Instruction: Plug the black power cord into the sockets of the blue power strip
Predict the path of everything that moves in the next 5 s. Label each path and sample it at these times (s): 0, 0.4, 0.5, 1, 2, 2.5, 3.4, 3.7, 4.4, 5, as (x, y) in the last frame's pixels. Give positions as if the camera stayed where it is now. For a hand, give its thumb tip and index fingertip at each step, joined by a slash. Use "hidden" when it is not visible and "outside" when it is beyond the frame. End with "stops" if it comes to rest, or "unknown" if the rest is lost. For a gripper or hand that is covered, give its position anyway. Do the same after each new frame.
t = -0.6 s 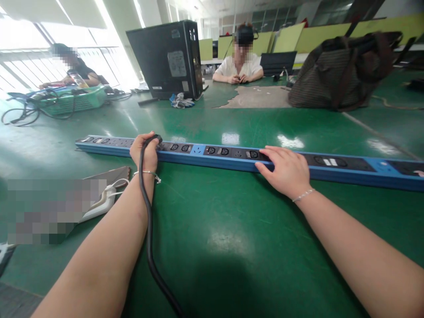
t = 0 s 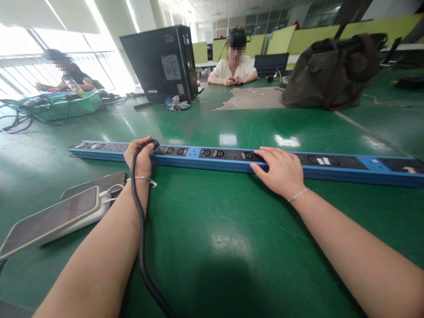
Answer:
black power cord with plug: (150, 144) (152, 145) (152, 145) (154, 147) (155, 148) (141, 142) (189, 147) (191, 150) stops
left hand: (150, 146)/(150, 139) (151, 146)/(150, 140) (152, 146)/(151, 140) (158, 149)/(155, 144) (157, 151)/(154, 144) (142, 142)/(135, 138) (190, 151)/(189, 142) (192, 153)/(191, 144) stops

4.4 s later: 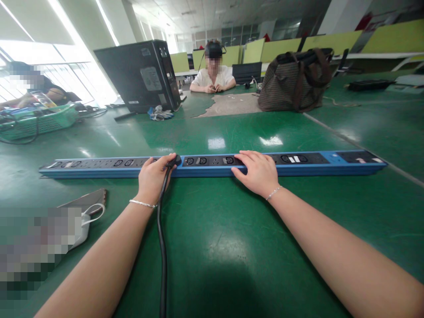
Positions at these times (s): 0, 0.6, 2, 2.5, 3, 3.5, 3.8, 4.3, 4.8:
black power cord with plug: (174, 161) (173, 161) (209, 157) (210, 158) (212, 160) stops
left hand: (173, 164)/(175, 155) (175, 166)/(174, 155) (212, 158)/(211, 149) (214, 160)/(212, 152) (215, 161)/(214, 154) (210, 160)/(212, 156) (210, 163)/(210, 153) stops
right hand: (234, 167)/(234, 157) (233, 168)/(235, 157) (233, 168)/(235, 157) (233, 167)/(235, 157) (233, 168)/(235, 157) (213, 173)/(209, 158) (210, 168)/(209, 163) (212, 168)/(211, 157) (213, 168)/(210, 154)

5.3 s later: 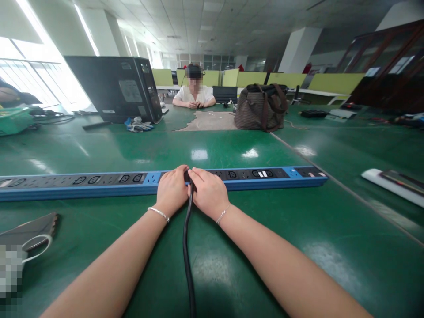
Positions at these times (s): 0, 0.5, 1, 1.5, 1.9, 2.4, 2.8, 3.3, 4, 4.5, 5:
black power cord with plug: (189, 178) (191, 179) (192, 177) (228, 155) (260, 166) (247, 171) (247, 174) (248, 173) (248, 173) (250, 174) (253, 168)
left hand: (187, 180)/(187, 168) (187, 179)/(188, 168) (192, 180)/(189, 168) (200, 184)/(189, 169) stops
right hand: (191, 185)/(189, 171) (194, 181)/(186, 172) (196, 178)/(188, 173) (230, 158)/(226, 149) (260, 165)/(256, 162) (246, 170)/(241, 166) (246, 174)/(241, 166) (245, 172)/(240, 167) (246, 172)/(243, 163) (244, 172)/(242, 165) (249, 167)/(246, 163)

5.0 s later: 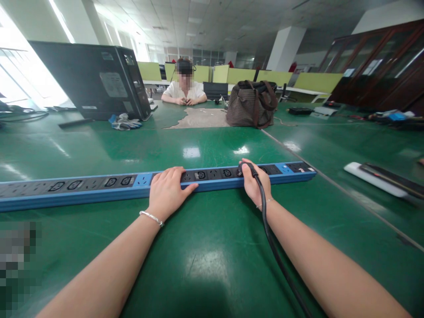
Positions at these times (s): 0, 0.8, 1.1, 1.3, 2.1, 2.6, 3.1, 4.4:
black power cord with plug: (247, 166) (285, 163) (281, 163) (281, 164) (280, 168) (280, 167) (280, 166) hidden
right hand: (244, 165)/(240, 161) (284, 160)/(277, 157) (278, 160)/(273, 158) (278, 160)/(274, 158) (273, 168)/(272, 158) (274, 166)/(270, 160) (276, 166)/(269, 163) unknown

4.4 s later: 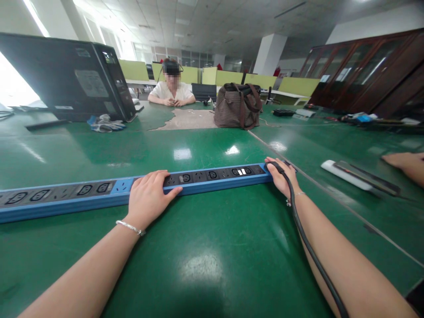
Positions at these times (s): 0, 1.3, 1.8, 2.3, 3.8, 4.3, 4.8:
black power cord with plug: hidden (274, 164) (283, 162) hidden (265, 168) (254, 167) (241, 165)

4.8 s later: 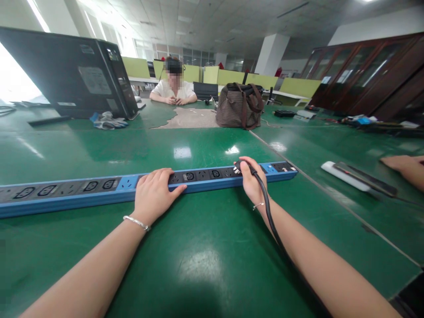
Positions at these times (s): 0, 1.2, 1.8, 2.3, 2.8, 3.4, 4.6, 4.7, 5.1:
black power cord with plug: (244, 165) (231, 171) (232, 172) (232, 171) (240, 166) (198, 175) (169, 172) (170, 172) (174, 176)
left hand: (183, 184)/(173, 173) (184, 185)/(174, 173) (184, 185)/(174, 174) (184, 185)/(174, 173) (184, 185)/(173, 173) (192, 195)/(197, 178) (168, 176)/(170, 168) (169, 176)/(171, 169) (178, 178)/(179, 172)
right hand: (243, 164)/(238, 159) (226, 172)/(225, 165) (226, 172)/(226, 164) (226, 170)/(224, 168) (241, 162)/(233, 163) (191, 178)/(192, 169) (201, 177)/(198, 170) stops

